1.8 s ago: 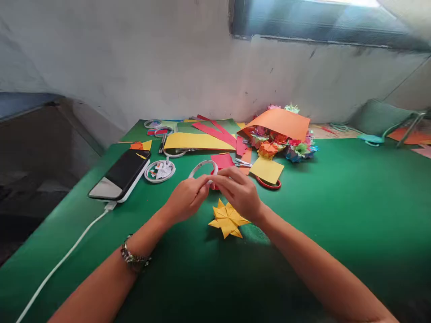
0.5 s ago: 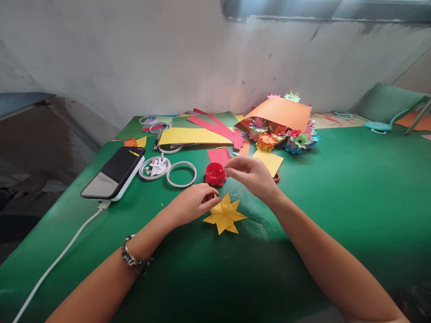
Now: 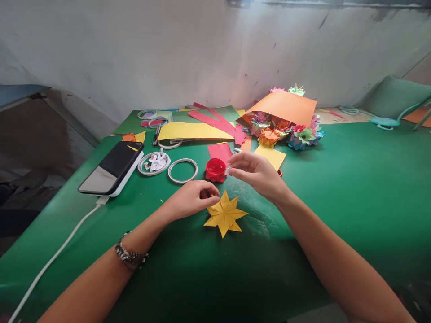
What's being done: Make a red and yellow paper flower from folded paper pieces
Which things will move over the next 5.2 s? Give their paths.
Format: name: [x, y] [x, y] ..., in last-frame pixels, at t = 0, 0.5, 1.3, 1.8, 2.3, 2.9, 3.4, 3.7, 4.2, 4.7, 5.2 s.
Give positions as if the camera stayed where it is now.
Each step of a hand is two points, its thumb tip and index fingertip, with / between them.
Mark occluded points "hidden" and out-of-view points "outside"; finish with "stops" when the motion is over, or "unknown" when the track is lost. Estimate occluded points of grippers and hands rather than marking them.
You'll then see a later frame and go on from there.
yellow folded paper star: [225, 214] [233, 216] [230, 216] [231, 201] [229, 205] [231, 174] [234, 173] [234, 173] [235, 173] stops
left hand: [220, 199]/[219, 201] [230, 206]/[228, 204] [232, 199]/[229, 201] [221, 188]/[219, 191] [223, 188]/[210, 201] [217, 176]/[217, 182] [222, 182]/[226, 186] [224, 182]/[228, 186] [225, 183]/[230, 186] [226, 184]/[229, 185] [221, 179]/[224, 184]
right hand: [227, 172]/[227, 166] [232, 190]/[234, 194] [230, 196]/[233, 201] [236, 181]/[237, 184] [241, 176]/[247, 177] [248, 168]/[247, 170] [227, 179]/[227, 182] [227, 178]/[228, 181] [228, 177]/[230, 182] [228, 178]/[232, 182] [238, 172]/[245, 165]

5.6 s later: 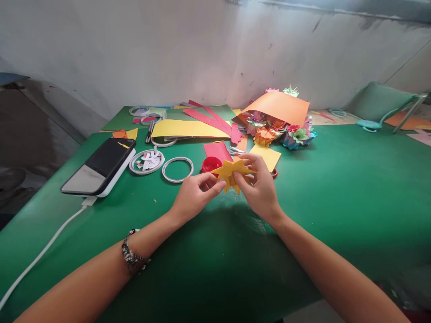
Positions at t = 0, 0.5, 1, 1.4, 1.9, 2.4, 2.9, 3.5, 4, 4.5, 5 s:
white tape roll: [178, 170] [178, 170] [178, 170] [204, 168] [202, 160] [201, 165] [205, 166] [203, 167] [171, 150] [179, 173] [179, 173]
yellow folded paper star: [232, 173] [227, 175] [225, 187] [236, 188] stops
left hand: [226, 182]/[219, 192] [221, 179]/[217, 195] [178, 183]/[178, 182] [205, 172]/[200, 176] [210, 177]/[214, 163] [211, 177]/[211, 178] [207, 178]/[213, 176] [205, 175]/[212, 180] [177, 158]/[181, 161] [231, 173]/[224, 175] [226, 176]/[211, 183]
right hand: [235, 172]/[237, 160] [232, 175]/[234, 164] [232, 178]/[230, 165] [229, 174]/[231, 155] [210, 167]/[200, 161] [211, 172]/[207, 178] [214, 173]/[201, 174] [211, 176]/[201, 181] [256, 145]/[254, 140] [243, 154]/[244, 153] [244, 153]/[244, 146]

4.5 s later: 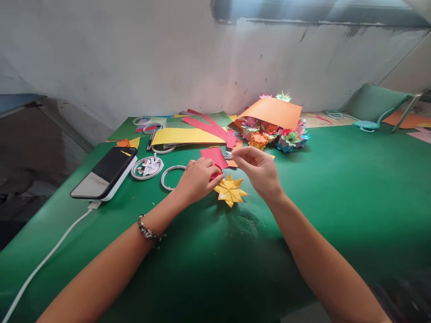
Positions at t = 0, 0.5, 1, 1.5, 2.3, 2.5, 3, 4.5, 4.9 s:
yellow folded paper star: [230, 190] [230, 190] [225, 179] [223, 176] [226, 175] [226, 175] [227, 175] [220, 179] [222, 199]
left hand: [222, 176]/[217, 178] [218, 179]/[204, 186] [211, 177]/[209, 190] [209, 172]/[213, 181] [211, 174]/[217, 180] [212, 175]/[217, 180] [215, 176]/[214, 186] [194, 166]/[187, 189] [175, 187]/[171, 191]
right hand: [231, 158]/[232, 157] [231, 157]/[232, 151] [229, 162]/[228, 163] [219, 174]/[216, 159] [218, 173]/[215, 162] [217, 173]/[215, 162] [215, 173]/[215, 161] [221, 171]/[219, 161] [217, 190]/[214, 183]

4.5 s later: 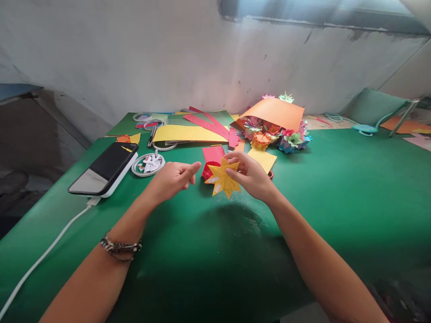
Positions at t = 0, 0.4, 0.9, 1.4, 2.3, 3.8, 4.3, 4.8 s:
white tape roll: hidden [175, 175] [210, 166] [210, 164] [202, 168] [167, 152] [169, 164] [170, 174]
yellow folded paper star: [224, 178] [225, 198] [223, 197] [223, 197] [223, 197] [223, 197] [223, 197] [231, 196]
left hand: [199, 163]/[190, 187] [177, 185]/[174, 188] [211, 176]/[213, 176] [213, 180]/[220, 171] [210, 183]/[215, 180] [170, 162]/[178, 171] [196, 180]/[191, 183] [217, 196]/[212, 208]
right hand: [225, 170]/[223, 160] [221, 189]/[218, 182] [209, 179]/[205, 162] [220, 171]/[211, 165] [220, 175]/[214, 173] [233, 179]/[234, 187] [234, 170]/[230, 152] [229, 172]/[229, 175]

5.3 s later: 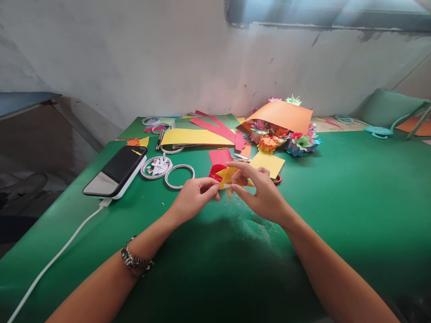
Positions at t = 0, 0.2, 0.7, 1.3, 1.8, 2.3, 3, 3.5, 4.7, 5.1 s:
white tape roll: [179, 177] [179, 177] [179, 177] [179, 177] [179, 177] [179, 177] [184, 175] [187, 175] [211, 165] [211, 167]
yellow folded paper star: [230, 179] [229, 179] [228, 181] [230, 187] [237, 182] [228, 186] [235, 184] [236, 204] stops
left hand: [222, 186]/[221, 198] [223, 186]/[222, 199] [225, 188]/[224, 199] [226, 187]/[223, 199] [224, 185]/[219, 196] [225, 185]/[209, 196] [205, 174]/[198, 179] [192, 183]/[191, 185] [216, 182]/[224, 177] [218, 180]/[222, 180]
right hand: [234, 183]/[223, 169] [231, 185]/[221, 172] [228, 184]/[218, 176] [225, 184]/[216, 179] [230, 179]/[237, 153] [227, 186]/[223, 166] [241, 179]/[231, 164] [235, 172]/[231, 170] [229, 178]/[218, 172] [225, 182]/[217, 183]

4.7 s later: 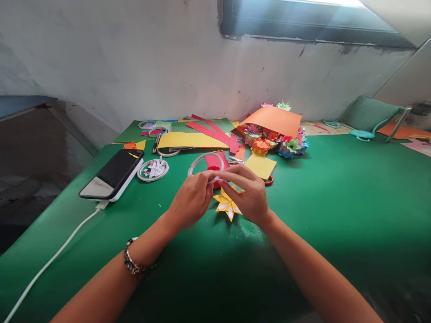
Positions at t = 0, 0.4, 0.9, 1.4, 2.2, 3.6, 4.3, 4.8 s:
white tape roll: [205, 167] [205, 169] [215, 175] [183, 177] [178, 176] stops
yellow folded paper star: [228, 203] [228, 203] [228, 203] [228, 203] [229, 185] [227, 181] [229, 183] [228, 192]
left hand: [211, 183]/[218, 178] [212, 181]/[217, 181] [213, 185]/[215, 189] [193, 178]/[192, 178] [218, 181]/[216, 190] [219, 186]/[221, 193] [217, 184]/[214, 188] [221, 185]/[214, 194]
right hand: [222, 179]/[212, 173] [219, 182]/[211, 183] [218, 188]/[217, 194] [244, 165]/[240, 160] [229, 178]/[227, 180] [218, 183]/[222, 188] [229, 174]/[230, 161] [227, 178]/[222, 171]

